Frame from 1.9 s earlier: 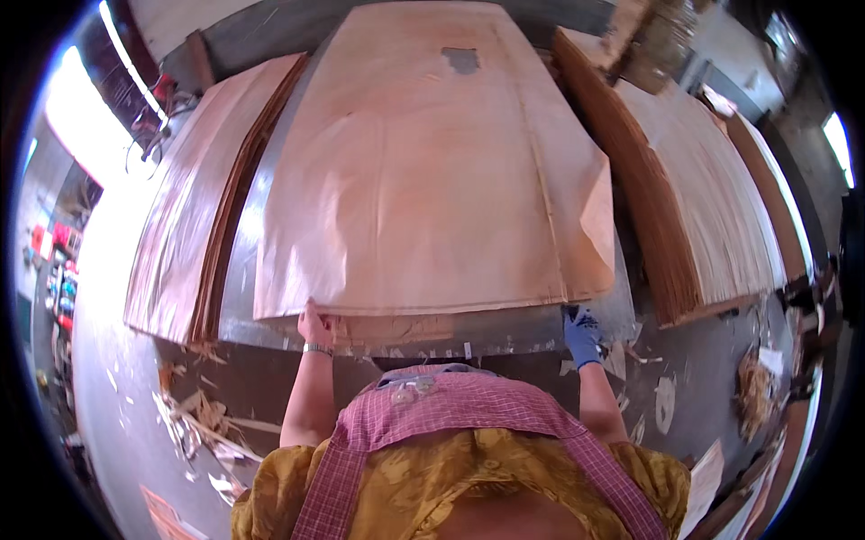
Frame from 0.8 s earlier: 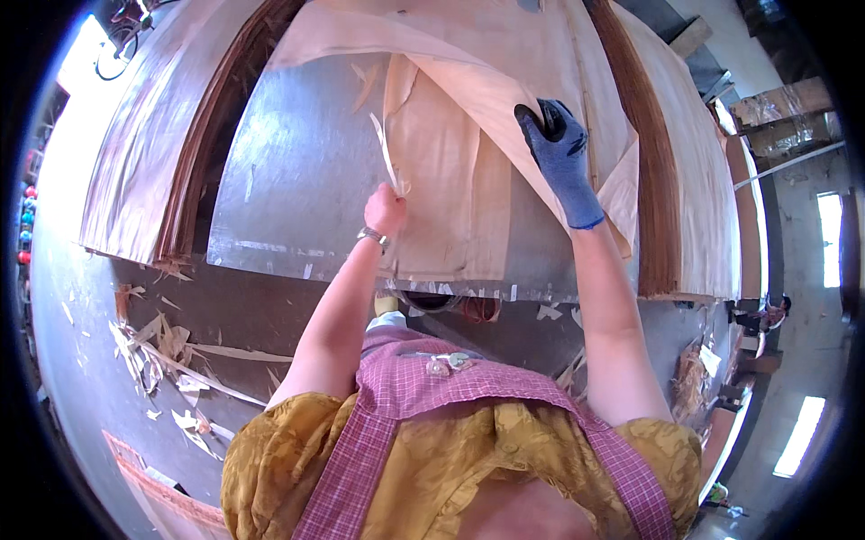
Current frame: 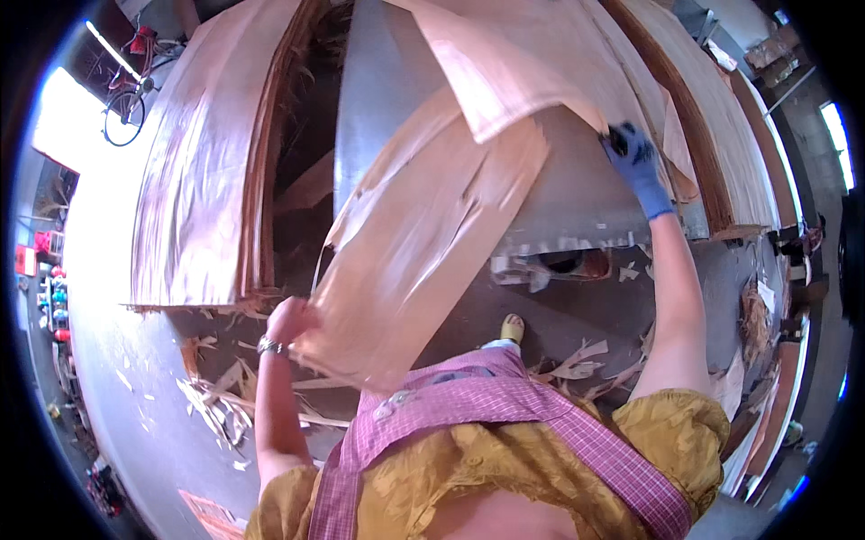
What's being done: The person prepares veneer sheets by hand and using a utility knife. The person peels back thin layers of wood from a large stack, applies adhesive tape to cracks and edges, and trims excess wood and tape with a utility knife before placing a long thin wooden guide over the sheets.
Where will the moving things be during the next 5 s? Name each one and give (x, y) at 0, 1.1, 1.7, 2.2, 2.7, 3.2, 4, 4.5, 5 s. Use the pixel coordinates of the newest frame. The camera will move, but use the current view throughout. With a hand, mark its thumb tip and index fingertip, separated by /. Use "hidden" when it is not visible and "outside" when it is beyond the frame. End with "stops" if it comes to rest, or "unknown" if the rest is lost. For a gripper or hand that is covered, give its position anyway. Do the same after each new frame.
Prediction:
large veneer sheet with a hole: (554, 54) (485, 57) stops
wide ragged veneer piece: (416, 236) (221, 234) (245, 67) outside outside outside stops
narrow veneer strip: hidden (327, 173) (425, 2) (394, 12) outside (416, 14) (458, 19) stops
utility knife: (616, 140) (357, 197) (461, 11) (406, 30) outside (439, 20) (478, 27) (457, 39) (477, 72)
left hand: (317, 323)/(306, 318) (134, 190)/(132, 187) outside outside outside (410, 12)/(410, 17) (460, 20)/(464, 18) (454, 22)/(462, 20) (457, 30)/(463, 17)
right hand: (604, 135)/(610, 124) (356, 200)/(362, 186) (433, 13)/(451, 11) (394, 29)/(404, 30) outside (424, 18)/(434, 23) (473, 27)/(480, 28) (450, 41)/(454, 45) (478, 71)/(482, 74)

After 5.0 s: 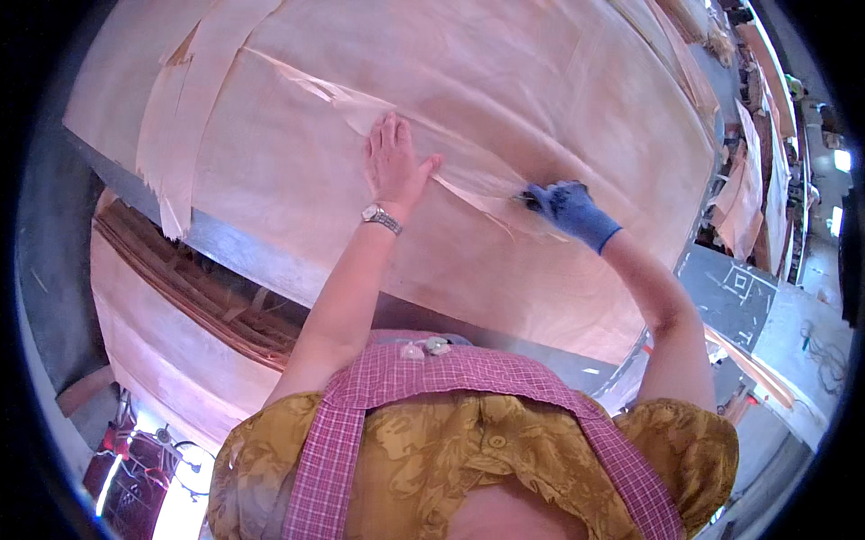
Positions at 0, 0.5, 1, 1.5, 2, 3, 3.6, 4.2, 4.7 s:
narrow veneer strip: (432, 155) (432, 155) (432, 155) (403, 132) (302, 320) hidden hidden hidden hidden
utility knife: (532, 198) (440, 134) (540, 226) (504, 186) (493, 153) (635, 378) (712, 301) (761, 212) hidden
left hand: (435, 156)/(405, 119) (433, 158)/(394, 101) (435, 153)/(400, 100) (435, 148)/(428, 108) (311, 365)/(306, 364) (705, 474)/(734, 471) (773, 434)/(790, 441) unknown
right hand: (540, 203)/(539, 194) (453, 139)/(451, 132) (533, 223)/(544, 219) (489, 193)/(489, 194) (482, 160)/(479, 160) (638, 382)/(627, 379) (707, 306)/(702, 308) (760, 211)/(753, 214) unknown

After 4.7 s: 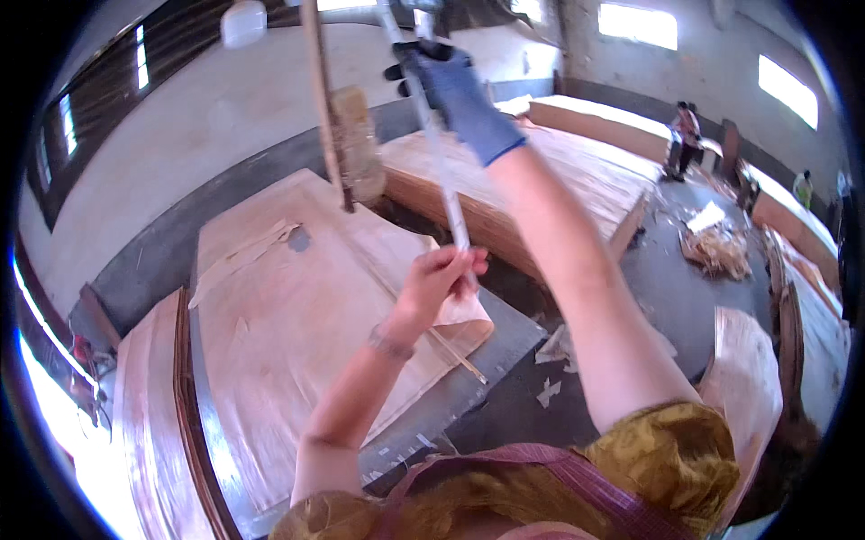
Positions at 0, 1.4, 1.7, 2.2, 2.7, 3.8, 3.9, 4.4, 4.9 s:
utility knife: (427, 40) (478, 428) (435, 478) (384, 494) (324, 506) (258, 340) (258, 338) (252, 316) (258, 319)
white perforated tape strip: (435, 148) (439, 458) (409, 492) (351, 533) (315, 526) (273, 351) (274, 349) (285, 335) (273, 344)
left hand: (459, 248)/(470, 249) (404, 480)/(404, 487) (385, 500)/(376, 504) outside (309, 506)/(298, 508) (245, 355)/(240, 358) (245, 357)/(241, 357) (253, 350)/(247, 344) (242, 330)/(243, 325)
right hand: (396, 59)/(393, 65) (474, 432)/(467, 423) (430, 486)/(425, 480) (419, 482)/(424, 478) (322, 507)/(314, 500) (254, 351)/(262, 351) (253, 350)/(261, 350) (249, 326)/(256, 323) (250, 325)/(256, 328)

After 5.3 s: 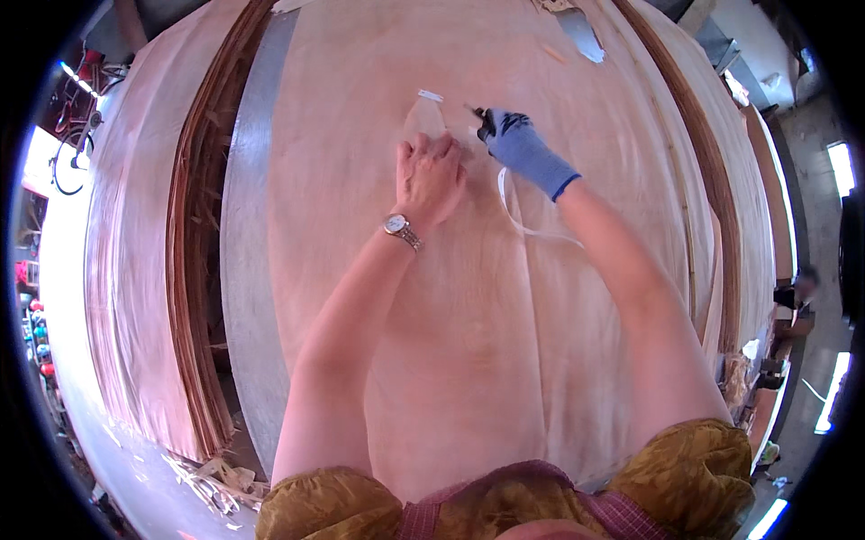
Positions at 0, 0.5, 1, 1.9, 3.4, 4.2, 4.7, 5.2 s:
large veneer sheet with a hole: (473, 202) (473, 202) (473, 202) (502, 220) (504, 79) stops
utility knife: (484, 120) (457, 130) (607, 350) (662, 484) (815, 209) (608, 99) (596, 90) (617, 20)
white perforated tape strip: (511, 213) (610, 371) (650, 458) (643, 485) (808, 220) (633, 80) stops
curved veneer offcut: hidden hidden hidden hidden (569, 76) (569, 76) (568, 70) (612, 50)
left hand: (453, 166)/(452, 148) (428, 163)/(418, 135) (524, 247)/(527, 210) (698, 355)/(690, 361) (716, 218)/(715, 208) (618, 26)/(606, 13) (627, 20)/(610, 9) (616, 30)/(607, 14)
right hand: (471, 131)/(480, 130) (436, 150)/(441, 134) (667, 494)/(665, 487) (667, 480)/(665, 478) (826, 230)/(826, 232) (603, 98)/(598, 100) (593, 90)/(594, 87) (614, 16)/(616, 16)

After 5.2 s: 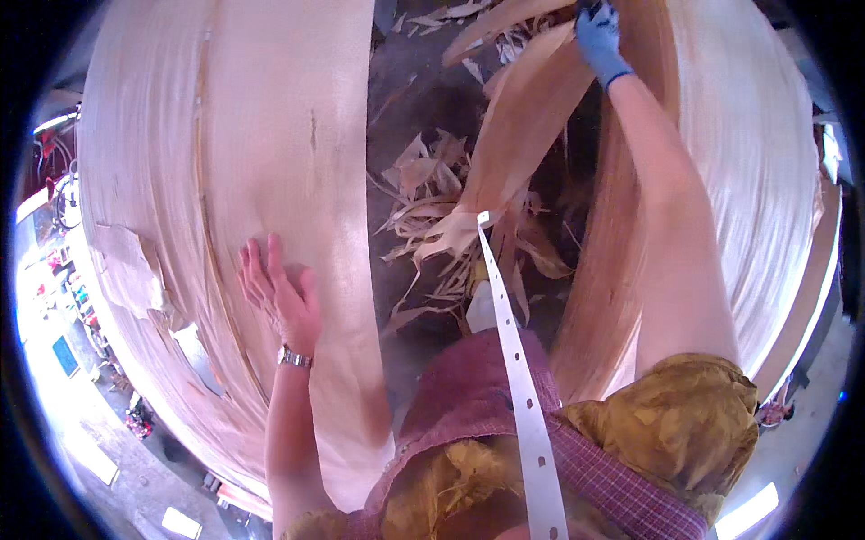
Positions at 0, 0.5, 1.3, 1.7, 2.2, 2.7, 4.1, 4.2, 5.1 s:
wide ragged veneer piece: (128, 270) (128, 270) (128, 270) (154, 251) (128, 200) (145, 187) (208, 337) (204, 336) (211, 364)
utility knife: (592, 13) outside (237, 213) (158, 217) (130, 102) (149, 140) (203, 295) (188, 263) (172, 231)
curved veneer offcut: (527, 108) (582, 68) hidden hidden hidden hidden hidden hidden hidden
left hand: (304, 270)/(271, 237) (331, 261)/(292, 233) (289, 330)/(242, 328) (242, 325)/(205, 327) (155, 284)/(166, 281) (125, 249)/(134, 247) (237, 410)/(242, 404) (231, 409)/(235, 404) (256, 413)/(262, 410)
right hand: (580, 4)/outside outside (243, 227)/(225, 206) (162, 225)/(154, 210) (120, 116)/(123, 77) (153, 140)/(145, 138) (217, 297)/(183, 294) (197, 268)/(162, 257) (175, 228)/(158, 232)

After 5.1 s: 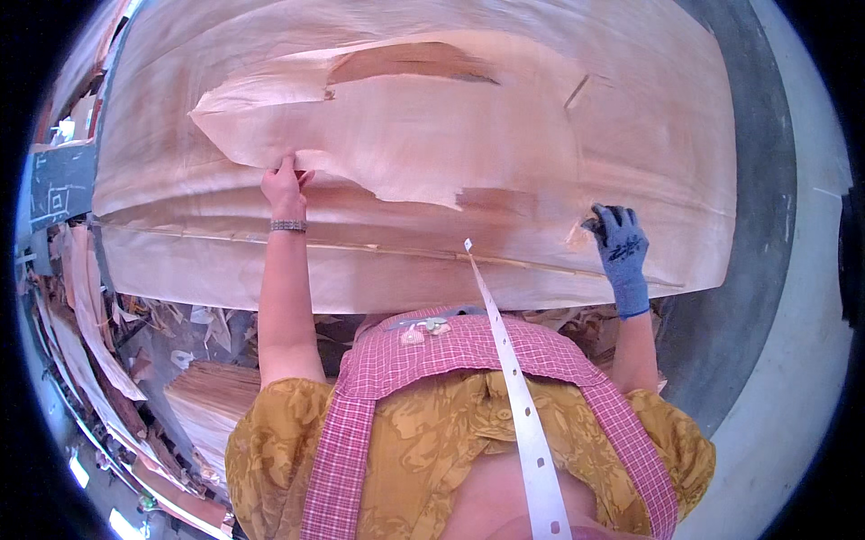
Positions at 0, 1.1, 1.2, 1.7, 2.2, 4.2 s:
wide ragged veneer piece: (406, 128) (378, 122) (378, 121) (378, 119) (383, 126) (381, 129)
utility knife: (595, 227) (473, 146) (476, 141) (483, 92) (491, 102) (414, 105)
left hand: (291, 146)/(293, 152) (381, 139)/(336, 108) (383, 140)/(337, 108) (364, 82)/(362, 46) (358, 81)/(362, 76) (371, 93)/(340, 81)
right hand: (594, 228)/(597, 205) (458, 162)/(478, 147) (458, 152)/(477, 139) (483, 100)/(487, 90) (497, 108)/(488, 89) (427, 109)/(431, 104)

